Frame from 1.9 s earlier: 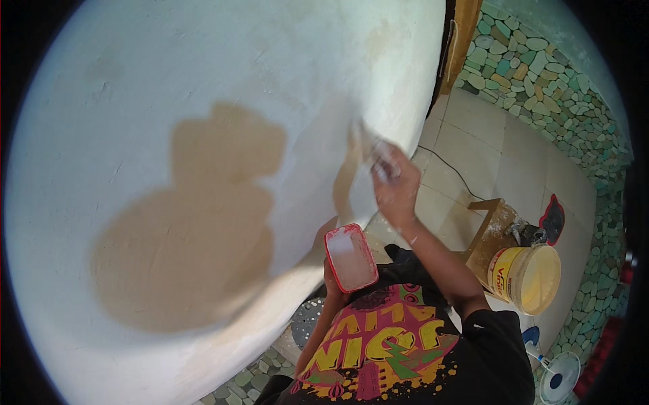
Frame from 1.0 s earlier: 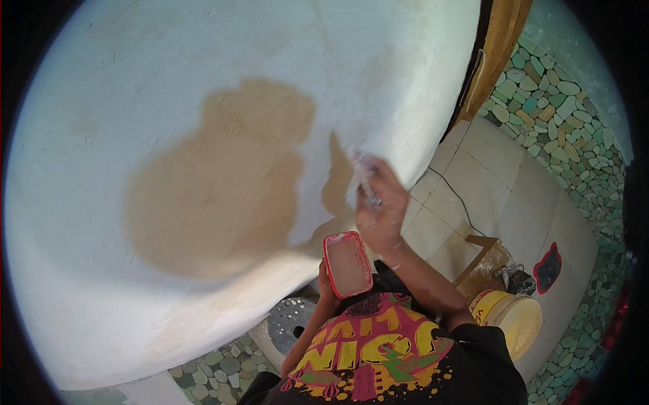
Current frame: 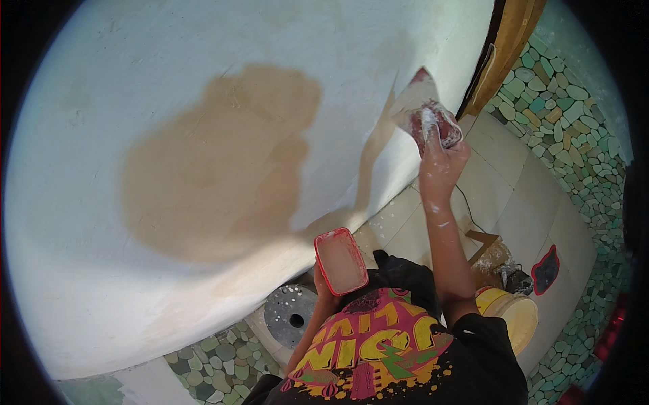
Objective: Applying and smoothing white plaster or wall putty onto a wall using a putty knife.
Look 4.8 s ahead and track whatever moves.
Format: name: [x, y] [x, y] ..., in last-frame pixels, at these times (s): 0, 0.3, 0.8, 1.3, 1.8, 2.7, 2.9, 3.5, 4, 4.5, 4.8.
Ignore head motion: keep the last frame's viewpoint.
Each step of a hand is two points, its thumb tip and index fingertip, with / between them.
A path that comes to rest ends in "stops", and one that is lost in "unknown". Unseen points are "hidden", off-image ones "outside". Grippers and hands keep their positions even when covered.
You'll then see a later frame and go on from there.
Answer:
plaster-covered red putty scraper: [423, 109] [375, 107] [349, 143] [347, 143] [367, 142] [348, 164] [364, 144] [362, 121] [377, 100] [390, 92] [357, 144]
left hand: [319, 257]/[337, 242] [322, 256]/[339, 242] [329, 244]/[346, 234] [320, 252]/[338, 241] [319, 255]/[334, 242] [314, 255]/[330, 240] [317, 254]/[331, 240] [319, 253]/[334, 239] [320, 249]/[336, 236] [315, 246]/[335, 234] [309, 245]/[330, 234]
right hand: [420, 121]/[419, 107] [359, 124]/[380, 94] [351, 157]/[356, 125] [354, 161]/[352, 134] [370, 150]/[371, 132] [353, 175]/[350, 155] [363, 164]/[361, 145] [366, 148]/[365, 127] [374, 131]/[374, 102] [384, 122]/[385, 96] [363, 158]/[353, 123]

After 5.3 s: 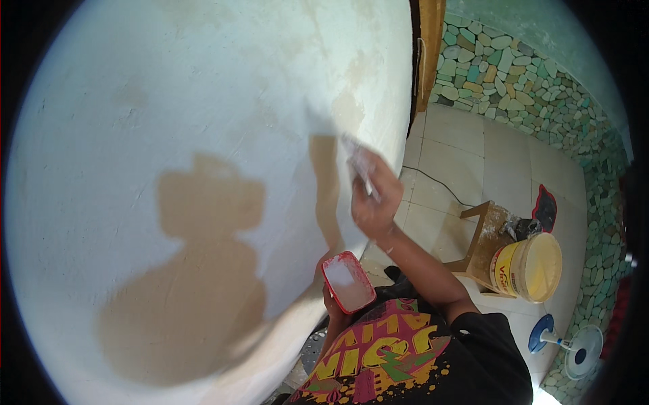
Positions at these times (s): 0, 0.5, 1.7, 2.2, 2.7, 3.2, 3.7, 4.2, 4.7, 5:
plaster-covered red putty scraper: [358, 164] [368, 148] [331, 183] [347, 165] [363, 182] [364, 170] [368, 163] [371, 159] [380, 115] [351, 157]
left hand: [322, 277]/[339, 262] [323, 280]/[337, 264] [331, 292]/[337, 278] [331, 293]/[337, 277] [328, 291]/[335, 276] [327, 288]/[337, 271] [330, 284]/[340, 267] stops
right hand: [358, 169]/[349, 144] [368, 160]/[362, 134] [345, 191]/[334, 169] [359, 169]/[350, 143] [368, 186]/[358, 166] [369, 184]/[358, 164] [371, 179]/[362, 155] [373, 170]/[367, 148] [374, 135]/[371, 113] [362, 168]/[350, 142]

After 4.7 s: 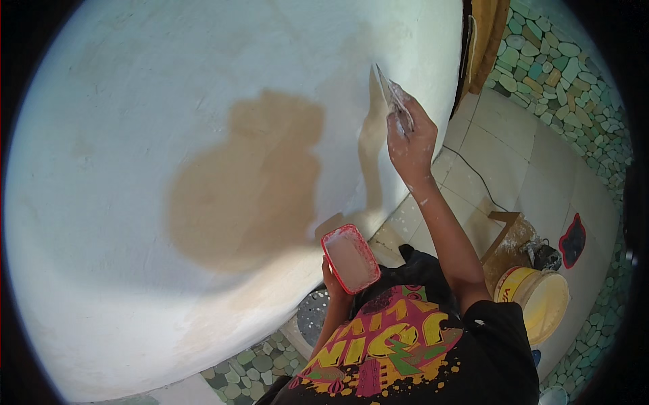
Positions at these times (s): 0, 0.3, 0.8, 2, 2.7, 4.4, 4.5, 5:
red plastic putty tub: [351, 259] [353, 257] [355, 255] [345, 260] [333, 268] [332, 261] [333, 265] [335, 267]
plaster-covered red putty scraper: [393, 99] [349, 143] [312, 180] [369, 135] [374, 161] [373, 165] [367, 165] [377, 163]
left hand: [324, 257]/[341, 241] [324, 254]/[344, 239] [324, 252]/[343, 238] [321, 248]/[341, 241] [311, 258]/[332, 249] stops
right hand: [384, 120]/[384, 95] [361, 156]/[349, 127] [333, 189]/[308, 169] [368, 161]/[365, 143] [376, 177]/[372, 162] [379, 186]/[368, 172] [378, 184]/[368, 169] [384, 184]/[376, 162]

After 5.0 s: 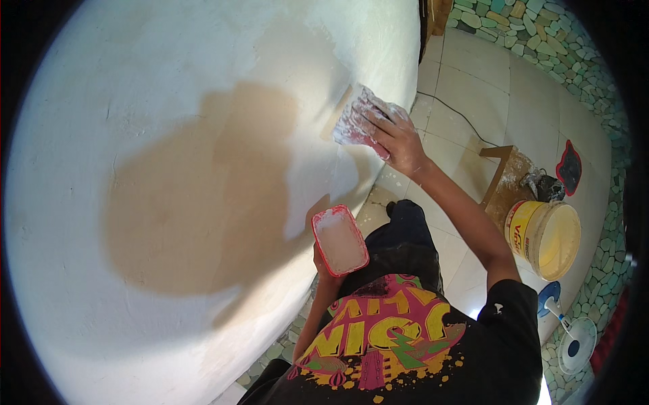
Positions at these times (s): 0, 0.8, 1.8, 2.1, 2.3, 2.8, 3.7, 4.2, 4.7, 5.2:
red plastic putty tub: [340, 241] [342, 233] [358, 225] [354, 234] [344, 241] [343, 240] stops
plaster-covered red putty scraper: [361, 119] [338, 88] [344, 100] [348, 85] [341, 83] [345, 75] [351, 79] [352, 78] [387, 89] [360, 64]
left hand: [316, 238]/[335, 223] [321, 231]/[338, 217] [335, 218]/[353, 206] [329, 228]/[347, 213] [322, 236]/[339, 220] [319, 235]/[337, 221] [321, 233]/[337, 220] stops
right hand: [374, 141]/[359, 118] [350, 119]/[343, 100] [359, 125]/[347, 92] [350, 107]/[344, 88] [347, 106]/[339, 88] [356, 98]/[347, 81] [354, 102]/[348, 84] [354, 99]/[347, 80] [398, 94]/[396, 83] [353, 82]/[359, 51]

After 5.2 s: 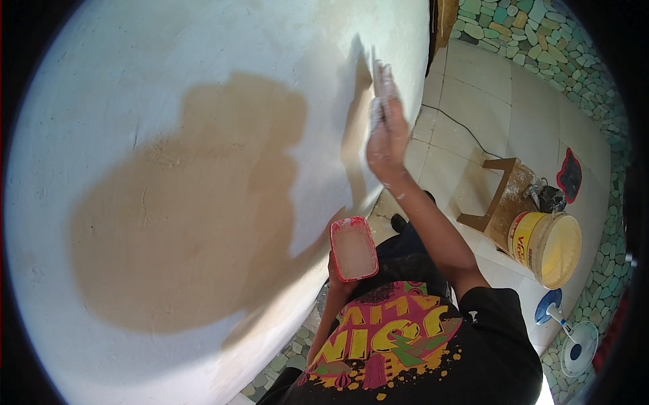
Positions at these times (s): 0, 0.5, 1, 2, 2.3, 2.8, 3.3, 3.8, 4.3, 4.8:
red plastic putty tub: [354, 249] [353, 253] [358, 249] [359, 250] [358, 250] [367, 236] [395, 210] [397, 192] [402, 193] [394, 213]
plaster-covered red putty scraper: [380, 86] [349, 113] [394, 118] [365, 139] [344, 125] [402, 71] [397, 94] [387, 109] [377, 65] [346, 93]
left hand: [336, 246]/[351, 235] [337, 250]/[351, 239] [339, 246]/[353, 234] [341, 245]/[355, 233] [341, 246]/[355, 233] [345, 234]/[361, 219] [374, 205]/[390, 192] [372, 196]/[384, 177] [373, 198]/[383, 179] [369, 216]/[377, 198]
right hand: [373, 103]/[380, 73] [337, 149]/[352, 113] [392, 139]/[390, 114] [377, 152]/[356, 121] [370, 147]/[344, 116] [395, 93]/[390, 65] [393, 112]/[385, 81] [399, 120]/[385, 108] [373, 91]/[378, 52] [334, 137]/[340, 85]

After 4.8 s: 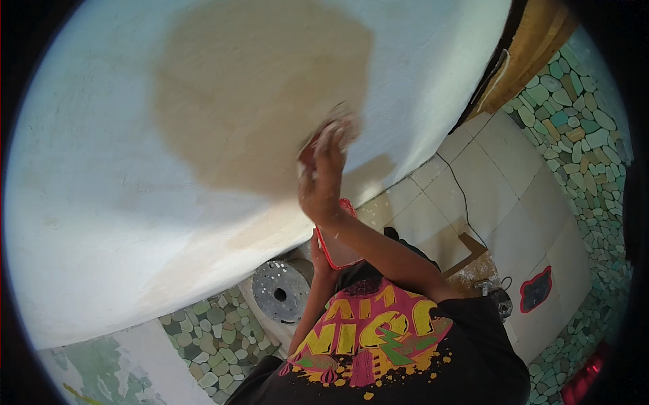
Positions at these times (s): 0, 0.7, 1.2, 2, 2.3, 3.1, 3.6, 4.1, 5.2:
red plastic putty tub: [338, 241] [346, 232] [356, 215] [352, 225] [349, 223] [352, 233] [353, 239] [344, 230] [352, 232]
plaster-covered red putty scraper: [327, 137] [393, 196] [371, 228] [364, 225] [343, 239] [365, 243] [349, 247] stops
left hand: [315, 233]/[331, 222] [312, 230]/[331, 214] [320, 216]/[337, 199] [316, 231]/[337, 207] [316, 234]/[332, 208] [315, 247]/[338, 215] [320, 247]/[342, 215] [307, 244]/[324, 218] [310, 242]/[327, 223]
right hand: [298, 168]/[322, 129] [408, 192]/[398, 185] [367, 241]/[361, 229] [368, 234]/[357, 209] [355, 249]/[342, 231] [366, 251]/[355, 229] [372, 253]/[344, 232] [361, 253]/[348, 235] [358, 260]/[350, 245]

